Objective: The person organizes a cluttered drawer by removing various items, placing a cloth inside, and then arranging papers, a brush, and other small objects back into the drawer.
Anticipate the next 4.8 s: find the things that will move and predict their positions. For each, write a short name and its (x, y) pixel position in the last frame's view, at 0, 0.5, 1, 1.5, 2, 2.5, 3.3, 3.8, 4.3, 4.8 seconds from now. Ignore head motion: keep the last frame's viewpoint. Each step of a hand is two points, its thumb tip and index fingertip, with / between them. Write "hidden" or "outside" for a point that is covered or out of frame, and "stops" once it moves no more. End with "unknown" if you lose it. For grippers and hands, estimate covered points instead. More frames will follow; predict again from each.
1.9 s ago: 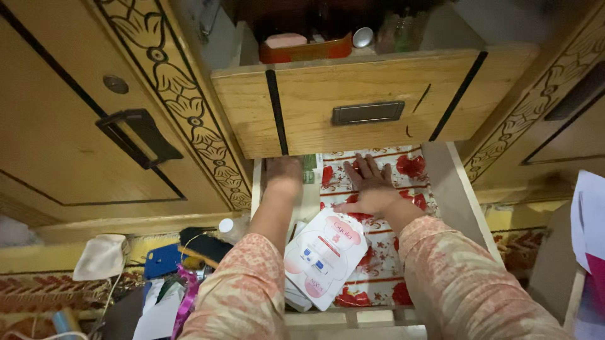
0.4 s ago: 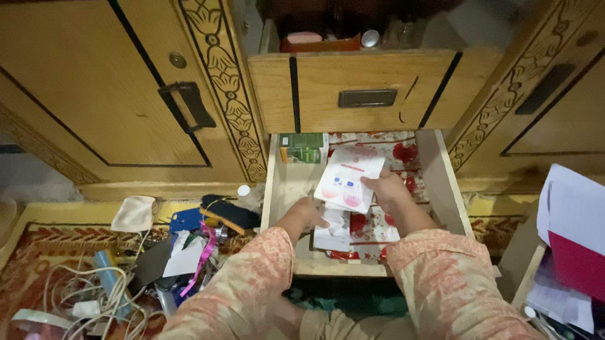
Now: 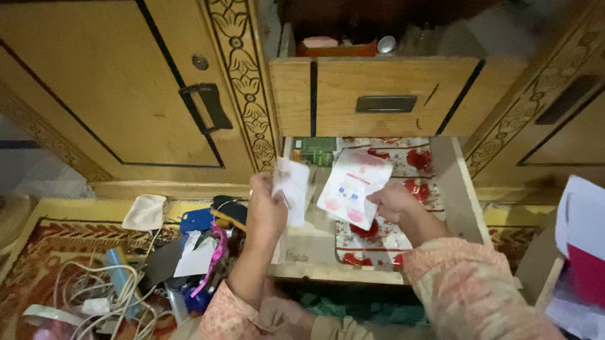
white and pink face mask packet: (354, 189) (318, 211) (306, 207) (267, 195) stops
small stained white card: (291, 191) (288, 187) (288, 185) (300, 188) (308, 196) (304, 193) (305, 185) stops
wooden brush with black bristles: (231, 211) (231, 211) (231, 211) (231, 211) (231, 211) (231, 211) (231, 211) (231, 211) (231, 211) (220, 219)
pink bangle bundle: (214, 257) (214, 257) (214, 257) (214, 257) (214, 257) (214, 257) (214, 257) (205, 246) (183, 226) (204, 215)
blue phone case: (197, 221) (197, 221) (197, 221) (197, 221) (197, 221) (197, 221) (197, 221) (197, 221) (188, 230) (217, 221)
white paper piece: (195, 255) (195, 255) (195, 255) (195, 255) (195, 255) (195, 255) (199, 242) (201, 236) (172, 214) (178, 215)
left hand: (278, 195)/(269, 180) (279, 191)/(266, 178) (278, 189)/(268, 177) (295, 195)/(281, 173) (302, 194)/(298, 174) (281, 212)/(288, 193) (206, 244)/(202, 234) (202, 271)/(196, 257) (163, 239)/(142, 235) (199, 251)/(196, 253)
right hand: (368, 194)/(364, 187) (346, 225)/(342, 218) (323, 233)/(323, 200) (299, 202)/(305, 167) (313, 179)/(315, 170) (319, 209)/(310, 202) (226, 212)/(228, 203) (208, 239)/(201, 234) (216, 228)/(215, 211) (234, 240)/(243, 221)

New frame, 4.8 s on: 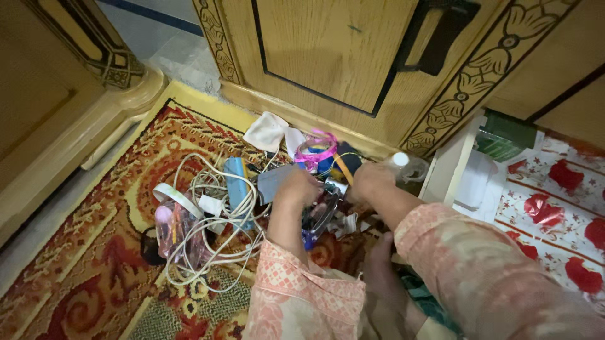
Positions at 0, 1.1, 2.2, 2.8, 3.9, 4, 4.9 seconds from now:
wooden brush with black bristles: (346, 168) (361, 143) (352, 123) (477, 152) (481, 262) (481, 263) (472, 249)
left hand: (316, 191)/(311, 191) (332, 159)/(321, 143) (326, 134)/(332, 141) (426, 138)/(409, 127) (462, 240)/(460, 241) (463, 240)/(466, 239) (436, 224)/(451, 206)
right hand: (355, 197)/(368, 180) (403, 121)/(394, 135) (397, 112)/(382, 122) (521, 203)/(520, 146) (501, 284)/(491, 255) (498, 276)/(493, 251) (465, 203)/(468, 182)

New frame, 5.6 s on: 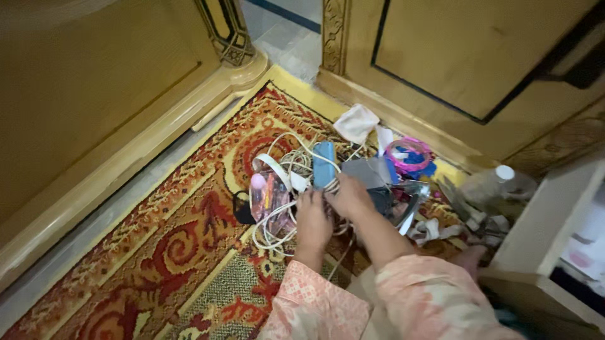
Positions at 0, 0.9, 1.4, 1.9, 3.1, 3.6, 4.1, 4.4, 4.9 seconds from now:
metal scraper with blue grip: (369, 173) (369, 173) (369, 173) (369, 173) (369, 173) (290, 158) (272, 192) (293, 190) outside
clear cosmetics pouch with white strap: (271, 194) (295, 160) (334, 177) (316, 180) (243, 196) (246, 189) stops
blue power strip with tangled white cables: (324, 168) (314, 182) (323, 160) (321, 177) stops
black Nike face mask: (244, 209) (244, 209) (244, 209) (268, 176) (417, 161) (363, 175) (399, 195) stops
left hand: (328, 206)/(320, 184) (293, 171)/(280, 153) (300, 192)/(294, 180) (264, 178)/(258, 169) (287, 212)/(281, 186) (314, 174)/(289, 162) (259, 182)/(258, 180) (275, 169)/(276, 166) outside
right hand: (329, 193)/(338, 179) (312, 195)/(326, 151) (362, 173)/(371, 166) (316, 202)/(337, 162) (396, 171)/(418, 158) (367, 202)/(375, 184) (335, 179)/(342, 161) (338, 187)/(345, 160) outside

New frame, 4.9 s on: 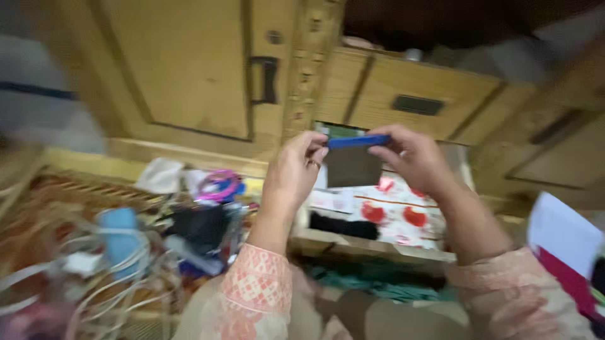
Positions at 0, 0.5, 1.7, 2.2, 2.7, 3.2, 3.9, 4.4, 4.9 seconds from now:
wooden brush with black bristles: (343, 227) (355, 230) (314, 219) stops
metal scraper with blue grip: (354, 161) (402, 174) (333, 173) stops
black Nike face mask: (199, 229) (199, 229) (219, 224) (198, 217) (97, 210) stops
metal squeezer press: (233, 218) (233, 218) (233, 218) (235, 219) (232, 174) (236, 188) (213, 200) stops
bunch of green and yellow pens and pencils: hidden hidden hidden hidden hidden (165, 208) (132, 230) (140, 221) (87, 227)
left hand: (321, 154)/(321, 143) (344, 231)/(341, 230) (217, 218)/(217, 198) (189, 218)/(187, 214) (228, 226)/(226, 204) (171, 217)/(166, 219) (142, 223)/(138, 220) (147, 209)/(153, 209) (91, 214)/(82, 209)
right hand: (372, 153)/(371, 138) (409, 167)/(406, 159) (250, 190)/(248, 179) (243, 227)/(251, 230) (249, 176)/(256, 181) (266, 199)/(269, 193) (206, 228)/(211, 223) (170, 219)/(171, 217) (203, 215)/(201, 212)

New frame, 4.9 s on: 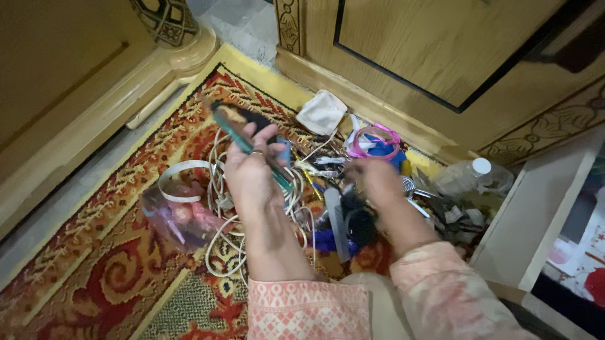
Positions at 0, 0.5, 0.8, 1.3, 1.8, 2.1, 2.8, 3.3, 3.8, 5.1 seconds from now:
bunch of green and yellow pens and pencils: (250, 147) (264, 150) (263, 162) (252, 148) (276, 151) (294, 161) (288, 155) (287, 151) (296, 146) (299, 142)
left hand: (259, 136)/(250, 123) (271, 141)/(267, 131) (258, 149)/(267, 147) (258, 140)/(261, 136) (285, 144)/(282, 137) (301, 148)/(299, 145) (300, 148)/(298, 145) (305, 150)/(304, 144) (312, 148)/(312, 141) (314, 141)/(317, 136)
right hand: (351, 176)/(348, 170) (309, 188)/(317, 183) (345, 171)/(353, 171) (296, 201)/(309, 198) (319, 192)/(322, 196) (379, 146)/(380, 144) (377, 194)/(380, 183) (406, 172)/(413, 163) (331, 208)/(327, 197) (349, 193)/(354, 185)

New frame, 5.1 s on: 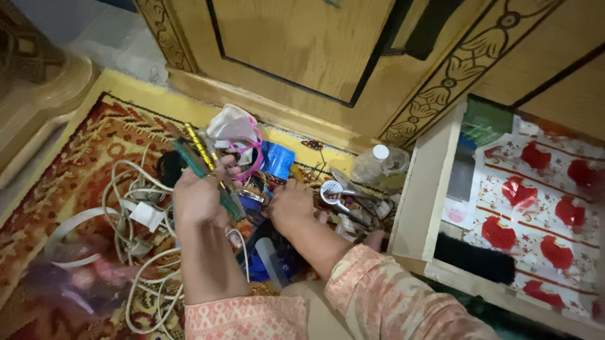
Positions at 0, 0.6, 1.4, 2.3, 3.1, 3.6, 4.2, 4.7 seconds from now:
pink bangle bundle: (244, 156) (244, 156) (300, 144) (314, 151) stops
blue phone case: (277, 161) (267, 146) (226, 163) stops
black Nike face mask: (172, 167) (172, 167) (172, 167) (172, 167) (172, 167) (172, 167) (211, 180) (277, 172)
bunch of green and yellow pens and pencils: (205, 168) (155, 189) (170, 173) (141, 186) (126, 178) (179, 168) (272, 170) (296, 192)
left hand: (221, 163)/(224, 157) (162, 178)/(156, 172) (193, 172)/(189, 165) (158, 181)/(153, 175) (149, 176)/(139, 166) (197, 178)/(194, 162) (282, 189)/(285, 180) (277, 224)/(274, 216)
right hand: (277, 203)/(281, 194) (291, 176)/(294, 161) (276, 167)/(283, 159) (221, 183)/(221, 182) (266, 190)/(261, 174) (302, 254)/(314, 214) (296, 179)/(277, 192) (333, 159)/(325, 156)

